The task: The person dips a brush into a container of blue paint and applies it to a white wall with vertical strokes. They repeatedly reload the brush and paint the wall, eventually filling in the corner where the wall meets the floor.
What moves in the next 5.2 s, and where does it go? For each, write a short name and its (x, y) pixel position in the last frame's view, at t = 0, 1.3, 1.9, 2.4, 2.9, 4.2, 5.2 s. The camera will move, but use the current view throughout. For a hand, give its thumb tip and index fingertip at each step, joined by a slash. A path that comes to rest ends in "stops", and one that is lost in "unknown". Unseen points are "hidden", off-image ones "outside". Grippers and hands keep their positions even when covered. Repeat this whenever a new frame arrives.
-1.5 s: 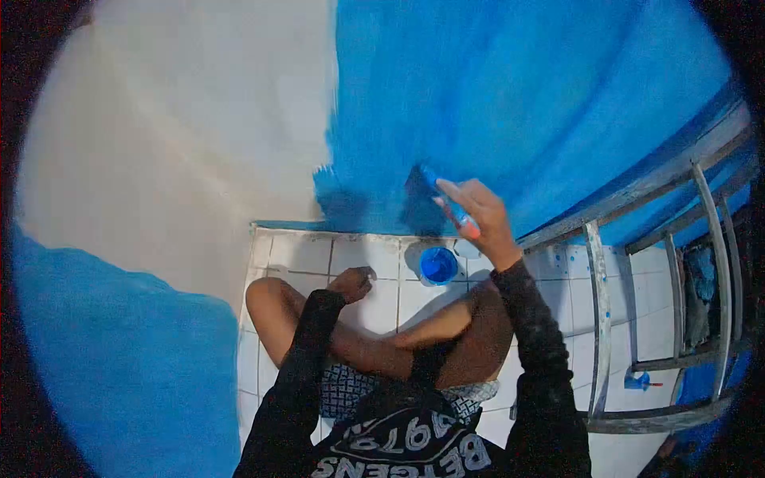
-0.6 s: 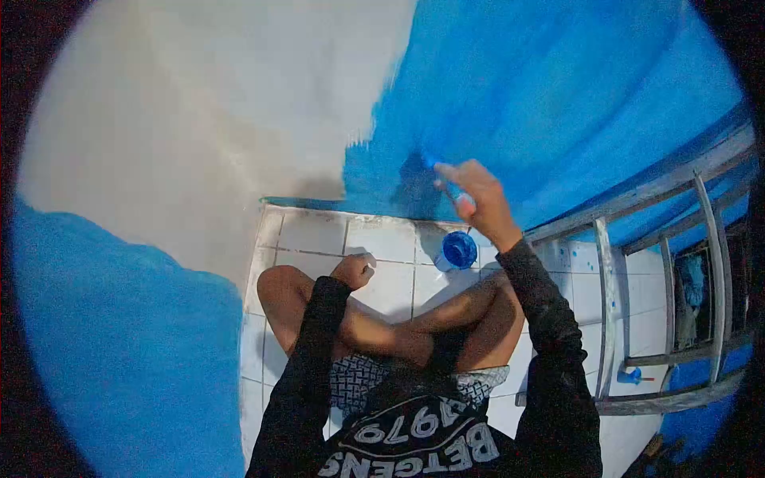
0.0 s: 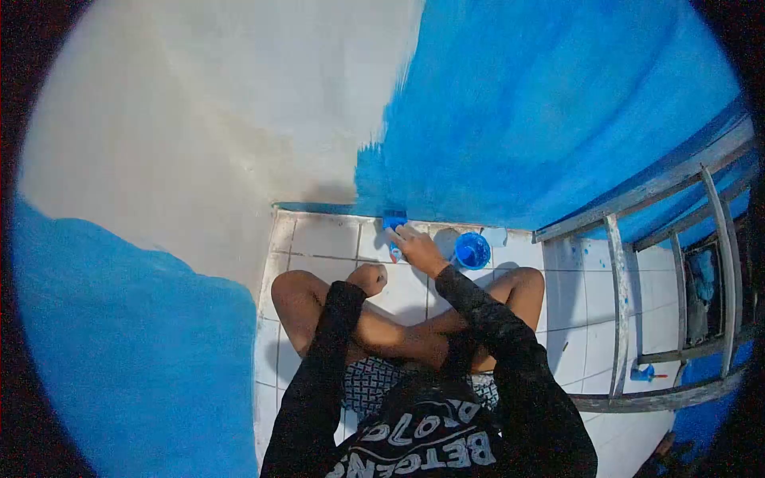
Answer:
blue paintbrush with orange handle tip: (394, 232) (358, 212) (362, 207) (355, 224) (347, 218) (362, 196) (346, 202)
right hand: (400, 248)/(386, 226) (367, 229)/(350, 209) (371, 220)/(356, 201) (369, 236)/(352, 224) (361, 229)/(346, 212) (370, 215)/(358, 197) (357, 218)/(345, 201)

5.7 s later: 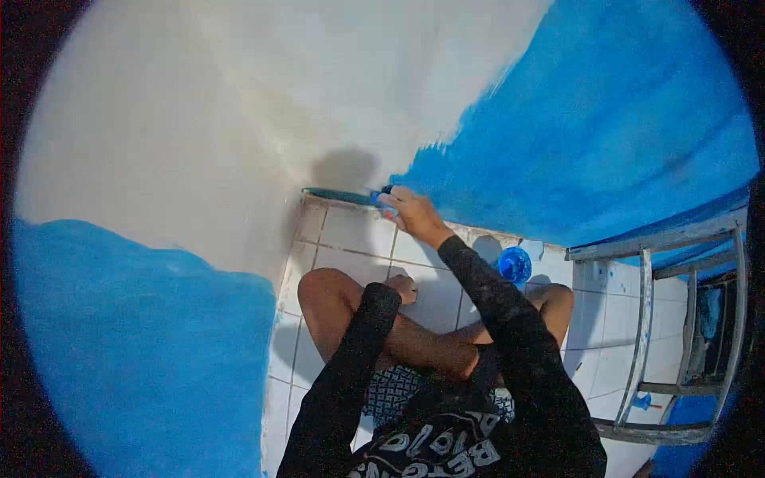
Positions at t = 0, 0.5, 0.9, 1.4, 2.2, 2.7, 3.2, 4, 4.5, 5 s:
blue paintbrush with orange handle tip: (382, 200) (390, 198) (383, 200) (379, 191) (389, 212) (372, 228) (370, 220) (375, 209) (377, 210) (395, 222)
left hand: (411, 294)/(409, 292) (416, 295)/(412, 291) (414, 296)/(410, 292) (413, 296)/(411, 290) (416, 293)/(412, 289) (414, 294)/(411, 291) (416, 292)/(411, 289) (417, 293)/(414, 287) (416, 291)/(413, 287) (412, 252)/(412, 248)
right hand: (391, 217)/(380, 200) (396, 217)/(384, 197) (394, 214)/(380, 201) (388, 210)/(376, 195) (401, 229)/(382, 212) (385, 241)/(367, 227) (384, 231)/(367, 216) (379, 224)/(367, 205) (389, 226)/(369, 204) (404, 236)/(388, 213)

